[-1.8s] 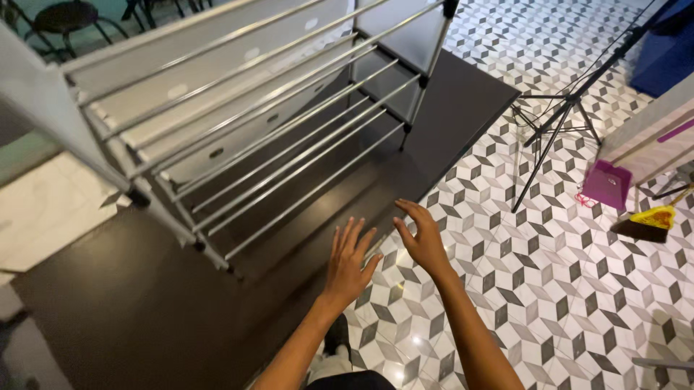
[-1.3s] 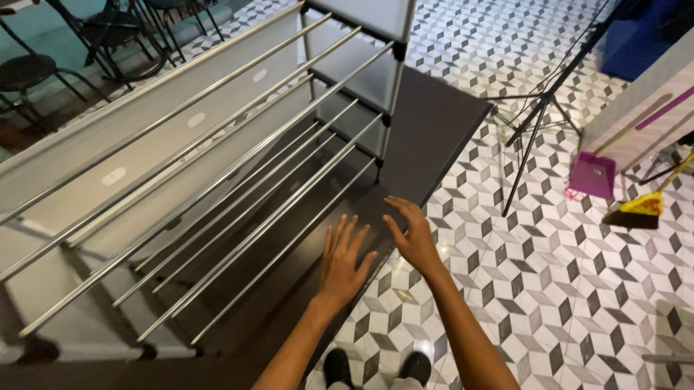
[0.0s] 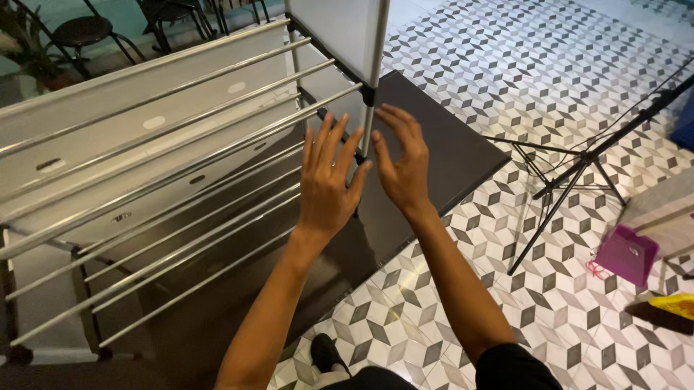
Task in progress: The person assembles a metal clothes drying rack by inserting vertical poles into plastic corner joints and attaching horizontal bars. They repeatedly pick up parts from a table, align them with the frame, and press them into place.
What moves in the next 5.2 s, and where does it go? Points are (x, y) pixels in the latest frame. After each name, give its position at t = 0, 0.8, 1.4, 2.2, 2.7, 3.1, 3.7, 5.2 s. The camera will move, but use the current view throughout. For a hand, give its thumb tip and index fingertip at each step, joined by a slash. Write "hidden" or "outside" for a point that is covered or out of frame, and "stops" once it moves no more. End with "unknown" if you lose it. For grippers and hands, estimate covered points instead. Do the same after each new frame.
left hand: (368, 162)/(361, 128) (377, 75)/(381, 40) (373, 27)/outside outside outside outside outside outside
right hand: (375, 133)/(376, 113) (390, 52)/(410, 17) outside outside outside outside outside outside

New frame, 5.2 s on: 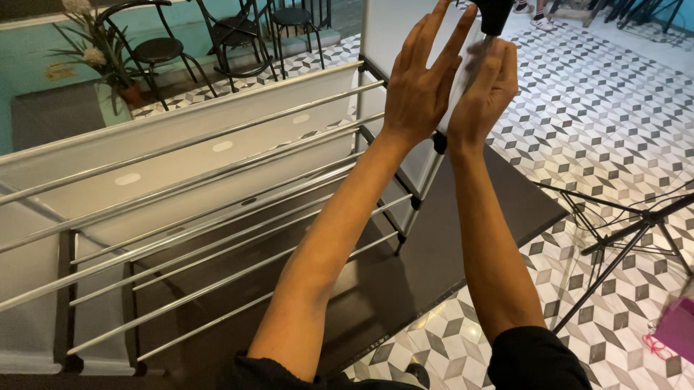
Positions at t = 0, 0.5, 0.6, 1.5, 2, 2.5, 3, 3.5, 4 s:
left hand: (456, 60)/(463, 25) (452, 63)/(456, 28) (450, 61)/(453, 26) (471, 90)/(459, 58) (462, 116)/(439, 82) (460, 132)/(432, 106) (456, 136)/(452, 127) (426, 56)/(426, 7) (386, 29)/outside
right hand: (500, 46)/(472, 56) (486, 39)/(480, 41) (485, 37)/(477, 43) (488, 81)/(444, 79) (487, 108)/(456, 96) (471, 133)/(444, 127) (416, 83)/(400, 82) outside outside

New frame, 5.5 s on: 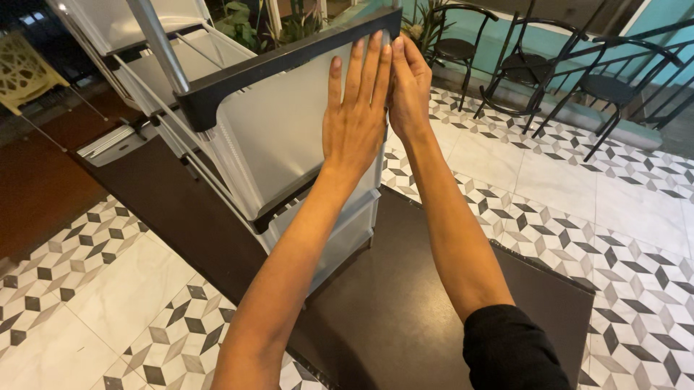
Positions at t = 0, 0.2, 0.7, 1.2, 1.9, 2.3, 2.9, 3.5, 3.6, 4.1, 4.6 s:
black plastic crossbar with two short metal poles: (301, 53) (301, 53) (301, 53) (301, 53) (301, 53) (290, 50) (285, 55) (268, 49) (270, 48) (281, 43) (290, 39)
left hand: (375, 91)/(381, 48) (378, 92)/(381, 47) (378, 92)/(381, 45) (372, 96)/(382, 50) (381, 102)/(382, 53) (386, 67)/(399, 32) (393, 31)/(379, 22) (389, 25)/(378, 26) unknown
right hand: (401, 44)/(384, 31) (402, 44)/(385, 34) (402, 45)/(388, 28) (402, 45)/(385, 38) (400, 46)/(385, 39) (396, 51)/(384, 43) (398, 47)/(383, 38) (392, 39)/(374, 54) (393, 38)/(374, 55) (393, 42)/(375, 36) (391, 38)/(398, 12)

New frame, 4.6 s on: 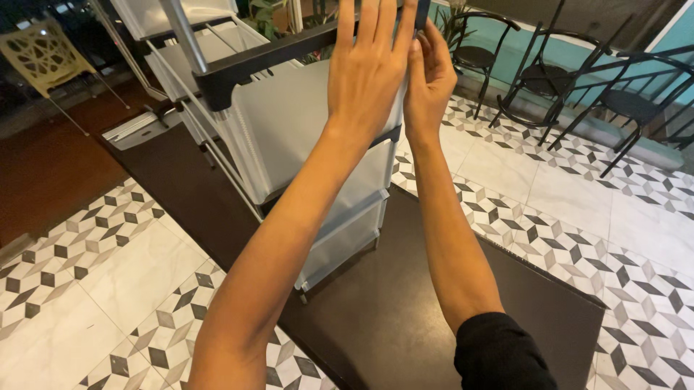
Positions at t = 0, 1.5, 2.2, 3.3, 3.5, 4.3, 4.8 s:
black plastic crossbar with two short metal poles: (317, 39) (261, 61) (258, 53) (242, 52) (239, 52) (394, 193) (377, 310)
left hand: (394, 46)/outside (250, 82)/(252, 58) (243, 90)/(253, 81) (236, 90)/(243, 71) (233, 95)/(225, 69) (299, 241)/(282, 206) (288, 325)/(289, 295)
right hand: (414, 43)/(423, 18) (287, 56)/(288, 43) (280, 51)/(280, 36) (293, 38)/(279, 26) (290, 41)/(274, 31) (341, 211)/(318, 198) (418, 305)/(428, 283)

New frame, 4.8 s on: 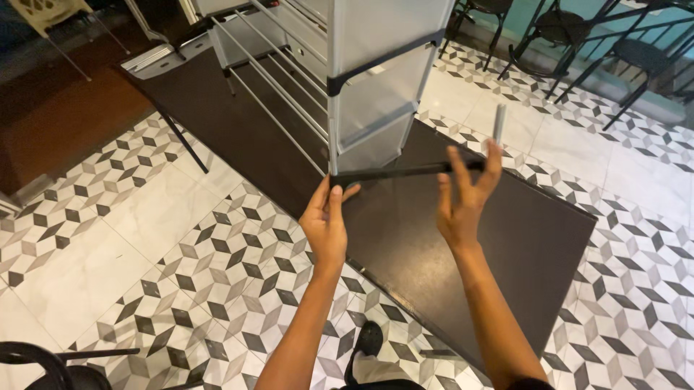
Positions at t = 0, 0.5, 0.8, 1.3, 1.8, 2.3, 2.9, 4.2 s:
black plastic crossbar with two short metal poles: (410, 171) (401, 221) (402, 224) (396, 218) (352, 214) (274, 210) (218, 195) (170, 134)
left hand: (336, 188)/(334, 170) (335, 228)/(330, 211) (334, 229)/(334, 214) (331, 226)/(327, 213) (291, 221)/(286, 205) (222, 213)/(215, 193) (171, 200)/(164, 184) (130, 145)/(126, 134)
right hand: (441, 173)/(452, 149) (473, 221)/(472, 202) (472, 225)/(471, 207) (465, 213)/(463, 197) (417, 213)/(418, 198) (334, 216)/(341, 203) (272, 196)/(280, 183) (209, 125)/(219, 119)

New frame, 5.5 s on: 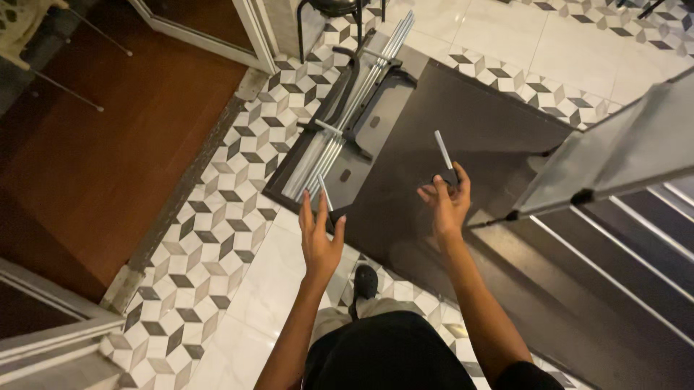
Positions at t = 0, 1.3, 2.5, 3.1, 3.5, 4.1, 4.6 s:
black plastic crossbar with two short metal poles: (390, 199) (363, 55) (354, 59) (356, 59) (357, 58) (342, 62) (342, 62)
left hand: (344, 218)/(323, 190) (348, 128)/(347, 117) (330, 120)/(334, 116) (334, 125)/(337, 115) (334, 125)/(338, 114) (336, 125)/(339, 109) (349, 185)/(363, 163)
right hand: (438, 180)/(455, 166) (376, 111)/(390, 105) (370, 107)/(378, 105) (371, 106)/(379, 105) (372, 104)/(380, 104) (377, 119)/(386, 117) (385, 175)/(396, 166)

